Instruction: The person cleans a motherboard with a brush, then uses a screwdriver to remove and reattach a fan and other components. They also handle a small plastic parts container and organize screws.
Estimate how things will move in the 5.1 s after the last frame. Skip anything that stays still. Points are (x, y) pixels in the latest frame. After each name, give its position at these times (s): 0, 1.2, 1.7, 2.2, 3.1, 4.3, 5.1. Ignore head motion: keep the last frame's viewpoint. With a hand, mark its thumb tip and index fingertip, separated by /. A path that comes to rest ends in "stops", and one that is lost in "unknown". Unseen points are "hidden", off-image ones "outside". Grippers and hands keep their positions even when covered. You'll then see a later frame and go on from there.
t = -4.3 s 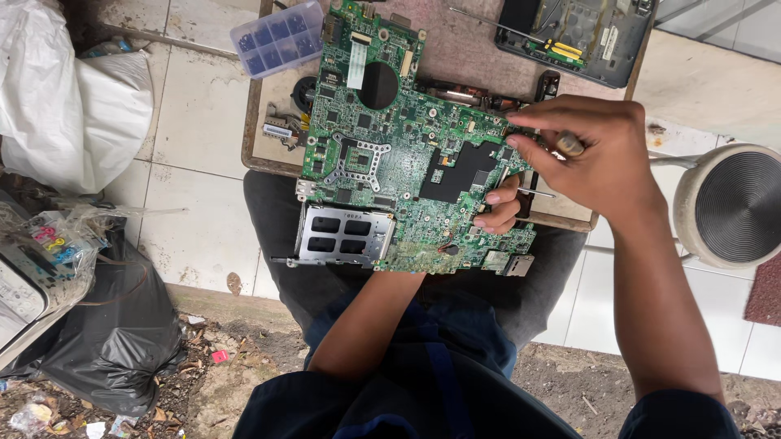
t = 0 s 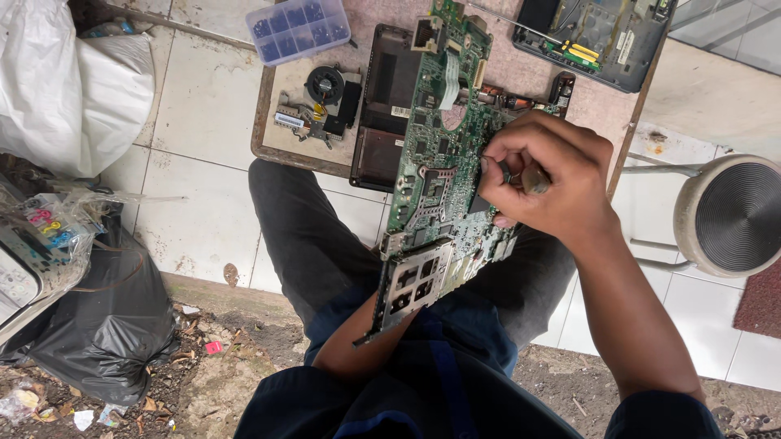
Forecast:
green laptop motherboard: hidden hidden (447, 161) (509, 147) (472, 159) (464, 146) (471, 144)
wooden-handled paintbrush: (527, 179) (587, 139) (564, 131) (641, 105) (609, 142) (555, 181) (557, 180)
black insulating film sheet: hidden hidden (485, 180) (543, 161) (487, 150) (483, 136) (483, 136)
right hand: (495, 152)/(493, 158) (517, 129)/(536, 96) (518, 144)/(518, 141) (589, 132)/(584, 117) (582, 124)/(595, 111) (551, 167)/(553, 164) (552, 166)/(553, 162)

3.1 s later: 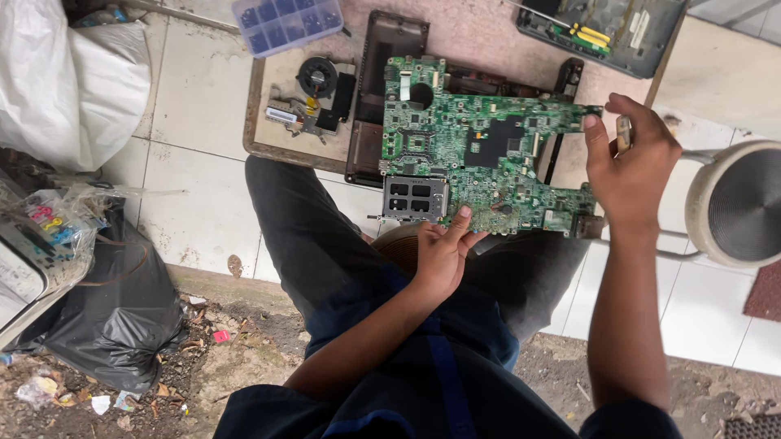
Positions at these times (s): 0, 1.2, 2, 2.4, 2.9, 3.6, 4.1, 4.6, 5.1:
green laptop motherboard: (476, 152) (467, 138) (474, 137) stops
wooden-handled paintbrush: (624, 134) (564, 173) stops
black insulating film sheet: (492, 143) (488, 127) stops
left hand: (462, 216)/(442, 233) (487, 196)/(505, 176) (470, 136)/(470, 104) (459, 117)/(462, 101) (451, 106)/(463, 102) stops
right hand: (595, 115)/(609, 100) (560, 158)/(562, 155) stops

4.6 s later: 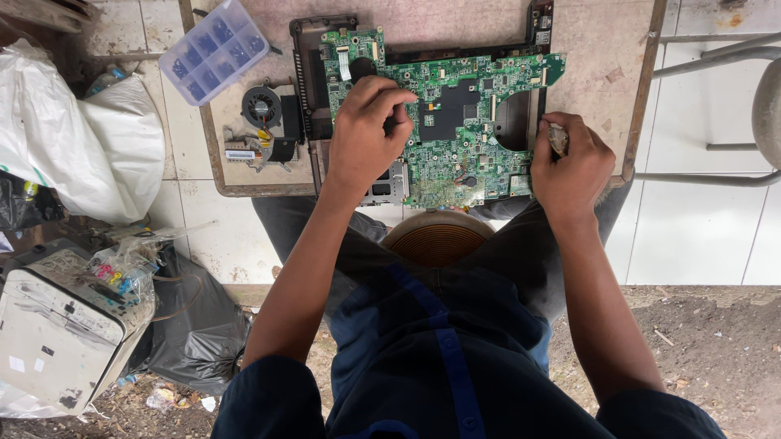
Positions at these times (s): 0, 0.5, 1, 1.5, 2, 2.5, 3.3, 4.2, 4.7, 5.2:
left hand: (398, 104)/(411, 97) (399, 106)/(411, 96) (406, 105)/(413, 91) (402, 96)/(409, 102) (400, 98)/(405, 105) (400, 99)/(405, 103) (407, 99)/(415, 95) (403, 100)/(411, 101) (405, 102)/(411, 100) (448, 115)/(425, 77)

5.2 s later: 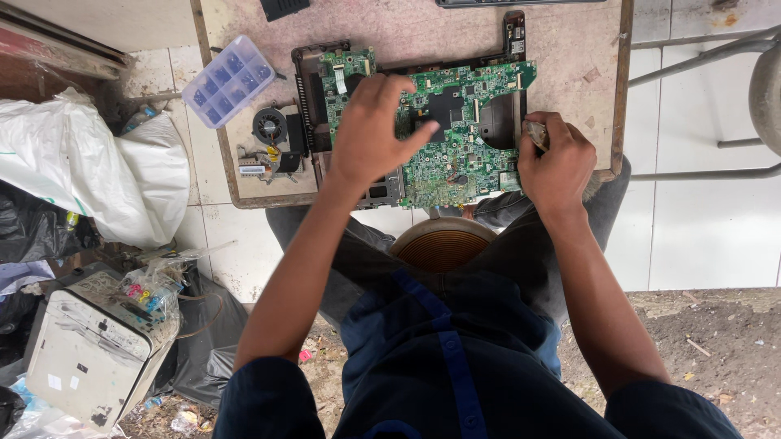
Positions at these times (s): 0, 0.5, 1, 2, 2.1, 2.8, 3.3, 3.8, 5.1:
wooden-handled paintbrush: (537, 133) (638, 140) (522, 172) (520, 167) (500, 190) (492, 183) (487, 117) (564, 35) (551, 64)
left hand: (435, 120)/(411, 88) (469, 166)/(436, 98) (473, 167)/(439, 100) (444, 140)/(445, 105) (445, 140)/(446, 105) (423, 134)/(444, 109) (392, 128)/(413, 100) (453, 143)/(433, 93) (470, 109)/(455, 93)
right hand: (532, 135)/(531, 120) (701, 100)/(644, 97) (522, 161)/(514, 169) (515, 150)/(518, 195) (490, 180)/(515, 221) (472, 170)/(486, 199) (478, 93)/(479, 122) (544, 48)/(544, 34) (522, 87)/(530, 87)

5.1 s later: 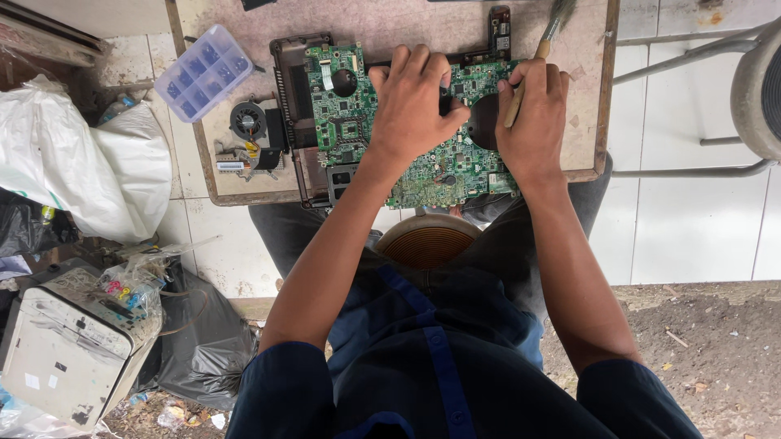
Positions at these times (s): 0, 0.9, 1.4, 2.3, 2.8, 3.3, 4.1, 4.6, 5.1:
wooden-handled paintbrush: (537, 61) (537, 61) (540, 62) (536, 60) (525, 64) (453, 72) (432, 83) (481, 86) (532, 79)
black insulating film sheet: (445, 107) (430, 106) (420, 127) (400, 139) (414, 122) (420, 117) (408, 128) (443, 135) (472, 124)
left hand: (456, 105)/(440, 89) (431, 113)/(439, 103) (427, 123)/(430, 113) (380, 146)/(387, 152) (402, 141)/(402, 104) (409, 161)/(399, 98) (410, 161)/(390, 89) (413, 156)/(393, 93) (435, 165)/(417, 121)
right hand: (508, 85)/(516, 84) (509, 85)/(518, 81) (509, 84)/(520, 79) (502, 80)/(513, 80) (477, 84)/(494, 79) (423, 130)/(443, 105) (416, 119)/(431, 113) (452, 124)/(479, 121) (486, 111)/(532, 105)

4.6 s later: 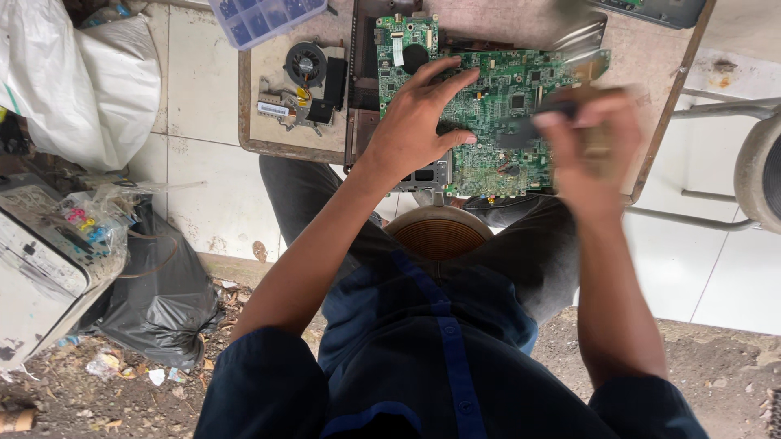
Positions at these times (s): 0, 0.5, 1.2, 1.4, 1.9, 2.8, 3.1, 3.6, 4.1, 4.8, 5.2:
wooden-handled paintbrush: (588, 85) (661, 92) (684, 108) (667, 94) (630, 101) (626, 85) stops
black insulating film sheet: (532, 127) (581, 121) (510, 180) (516, 187) (508, 187) (504, 141) (502, 118) (501, 90) stops
left hand: (471, 142)/(474, 71) (520, 156)/(513, 106) (480, 183)/(485, 189) (482, 190)/(489, 196) (484, 215)/(472, 186) (482, 174)/(472, 151) (482, 163)/(470, 129) (469, 117)/(458, 88) (480, 120)/(468, 74) stops
right hand: (542, 117)/(579, 121) (600, 112)/(655, 116) (620, 134)/(648, 117) (613, 137)/(636, 97) (637, 128)/(637, 85) (502, 177)/(514, 104) (504, 149)/(518, 84) (503, 118)/(517, 52) (502, 117)/(514, 49) (501, 124)/(512, 58) (504, 122)/(515, 61)

